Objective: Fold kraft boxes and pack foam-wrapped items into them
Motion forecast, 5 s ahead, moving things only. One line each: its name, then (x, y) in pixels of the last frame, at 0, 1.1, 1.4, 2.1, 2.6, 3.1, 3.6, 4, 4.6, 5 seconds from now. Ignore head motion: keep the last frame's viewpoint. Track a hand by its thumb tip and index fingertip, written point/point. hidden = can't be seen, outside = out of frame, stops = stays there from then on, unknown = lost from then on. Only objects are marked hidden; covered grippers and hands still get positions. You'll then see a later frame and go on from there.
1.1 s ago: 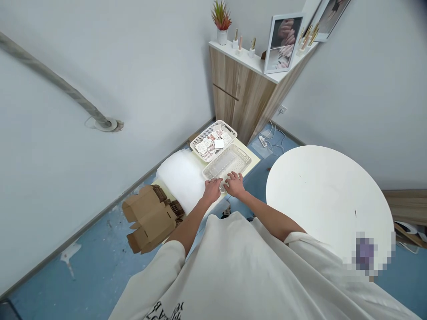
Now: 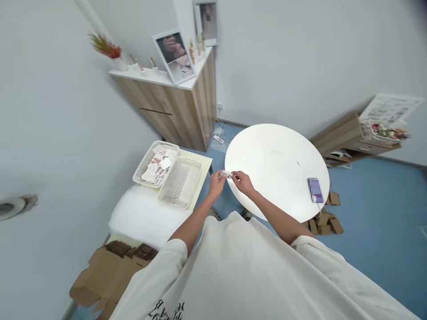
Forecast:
small clear plastic case: (226, 174) (269, 191) (269, 190) (268, 189) (269, 188) (268, 188) (269, 186) (269, 182) stops
left hand: (225, 175)/(223, 171) (267, 196)/(267, 192) (271, 198)/(270, 190) (269, 190)/(269, 185) (269, 186)/(269, 184) (267, 191)/(265, 183) (269, 193)/(268, 186) (269, 192)/(267, 186) (246, 188)/(246, 184) (211, 185)/(211, 180)
right hand: (233, 177)/(230, 174) (280, 195)/(276, 190) (279, 197)/(275, 189) (278, 193)/(275, 190) (278, 188)/(274, 189) (281, 185)/(278, 182) (277, 193)/(275, 189) (279, 193)/(276, 188) (259, 186)/(254, 184) (222, 184)/(218, 182)

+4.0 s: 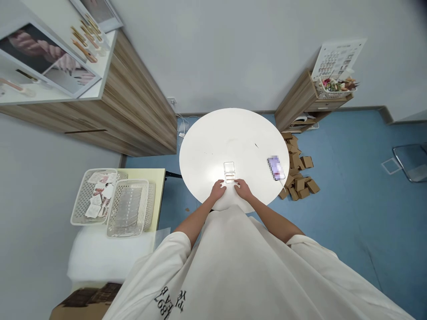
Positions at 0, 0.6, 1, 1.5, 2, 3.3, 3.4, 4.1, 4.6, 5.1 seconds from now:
card of pink press-on nails: hidden hidden hidden hidden hidden (168, 181) (181, 179) (230, 180) (230, 178) (215, 172)
left hand: (226, 188)/(224, 181) (197, 194)/(197, 189) (153, 206)/(154, 200) (95, 204)/(95, 199) (107, 197)/(105, 191) (158, 182)/(162, 179) (172, 180)/(174, 177) (227, 183)/(224, 177) (227, 182)/(225, 177) (225, 172)/(223, 166)
right hand: (236, 186)/(234, 181) (210, 188)/(205, 186) (167, 200)/(163, 199) (123, 211)/(122, 209) (125, 202)/(125, 200) (162, 187)/(167, 188) (177, 184)/(181, 185) (237, 182)/(236, 181) (237, 182)/(235, 179) (236, 171)/(236, 166)

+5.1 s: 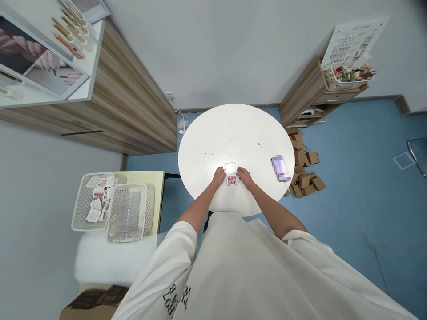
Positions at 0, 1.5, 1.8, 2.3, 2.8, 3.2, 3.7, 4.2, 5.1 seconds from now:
small clear plastic case: (232, 176) (230, 178) (229, 178) (218, 174) stops
white foam wrap sheet: hidden hidden hidden hidden hidden hidden hidden (87, 282) (61, 317)
left hand: (226, 175)/(224, 167) (225, 194)/(230, 186) (224, 200)/(230, 189) (215, 195)/(218, 183) (209, 200)/(209, 186) (193, 212)/(195, 208) (150, 264)/(155, 254) (125, 279)/(128, 269) (123, 314)/(118, 299)
right hand: (237, 173)/(237, 167) (236, 191)/(234, 183) (236, 195)/(233, 183) (223, 192)/(220, 180) (223, 190)/(219, 178) (202, 199)/(196, 191) (164, 250)/(159, 244) (147, 277)/(145, 269) (105, 287)/(115, 275)

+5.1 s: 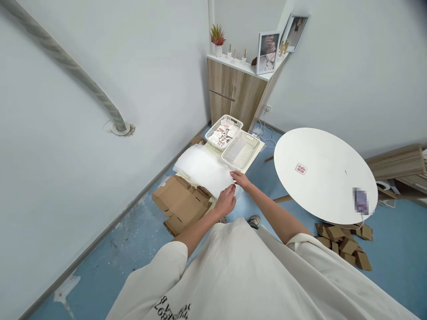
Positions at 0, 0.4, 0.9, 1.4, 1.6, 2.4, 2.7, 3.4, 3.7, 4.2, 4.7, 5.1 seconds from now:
small clear plastic case: (301, 169) (301, 169) (301, 169) (301, 169) (301, 169) (301, 169) (303, 169) (316, 177) (318, 181) (321, 179) (324, 176) (324, 176)
card of pink press-on nails: (301, 169) (301, 169) (301, 169) (301, 169) (301, 169) (301, 169) (306, 171) (319, 176) (321, 180) (324, 178) (328, 176) (328, 176)
white foam wrap sheet: (206, 170) (221, 177) (261, 181) (305, 166) (322, 161) (327, 173) stops
left hand: (234, 197)/(237, 185) (245, 204)/(253, 194) (278, 194)/(286, 186) (317, 180)/(323, 172) (325, 181)/(334, 173) (311, 187)/(315, 186) (306, 171)/(310, 169) (316, 179)/(319, 175) (316, 182)/(320, 180) (316, 182)/(320, 179) (313, 188)/(315, 181) (316, 174)/(315, 175)
right hand: (231, 174)/(230, 174) (251, 177)/(254, 167) (288, 174)/(287, 171) (324, 174)/(322, 168) (334, 177)/(335, 173) (329, 192)/(325, 189) (327, 190)/(322, 186) (321, 196)/(317, 191) (323, 197)/(319, 192) (324, 195)/(320, 193) (325, 192)/(321, 191) (327, 187)/(324, 187)

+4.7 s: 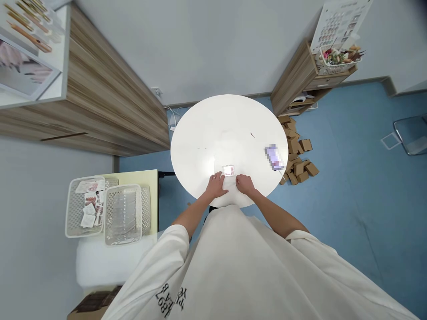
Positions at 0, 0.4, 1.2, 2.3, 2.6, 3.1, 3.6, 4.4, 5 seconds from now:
small clear plastic case: (228, 171) (228, 171) (234, 171) (228, 174) (229, 174) (223, 175) (224, 175) (216, 178) (217, 178)
white foam wrap sheet: (228, 162) (228, 162) (231, 163) (225, 169) (225, 170) (220, 170) (219, 168) (214, 172) (215, 171)
left hand: (226, 190)/(225, 178) (220, 173)/(222, 172) (226, 177)/(230, 171) (220, 173)/(222, 172) (223, 176)/(224, 172) (220, 189)/(226, 181) (217, 191)/(225, 183) (211, 183)/(206, 179) (213, 179)/(208, 178)
right hand: (239, 182)/(237, 182) (238, 177)/(237, 176) (242, 175)/(238, 169) (237, 176)/(238, 168) (237, 176)/(242, 173) (232, 176)/(239, 174) (229, 177)/(229, 172) (224, 180)/(223, 170) (224, 180)/(223, 170)

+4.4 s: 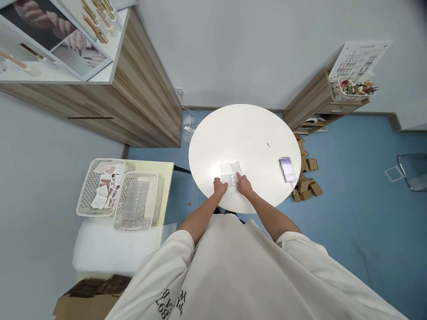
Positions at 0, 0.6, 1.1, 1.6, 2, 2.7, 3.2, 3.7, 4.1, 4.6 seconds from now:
white foam wrap sheet: (230, 173) (231, 172) (233, 172) (237, 170) (239, 171) (238, 171) (237, 180) (235, 177) (236, 176) (215, 171)
left hand: (225, 183)/(220, 180) (227, 180)/(222, 179) (230, 181)/(228, 181) (236, 180)/(236, 180) (235, 183)/(238, 177) (232, 185)/(238, 177) (234, 195)/(237, 186) (232, 182)/(230, 174) (232, 191)/(235, 179) (215, 185)/(215, 173)
right hand: (238, 183)/(238, 173) (238, 183)/(238, 173) (239, 183)/(238, 173) (239, 184)/(238, 173) (242, 187)/(239, 178) (242, 188)/(237, 180) (242, 193)/(236, 187) (239, 177)/(238, 173) (241, 180)/(240, 175) (220, 181)/(220, 172)

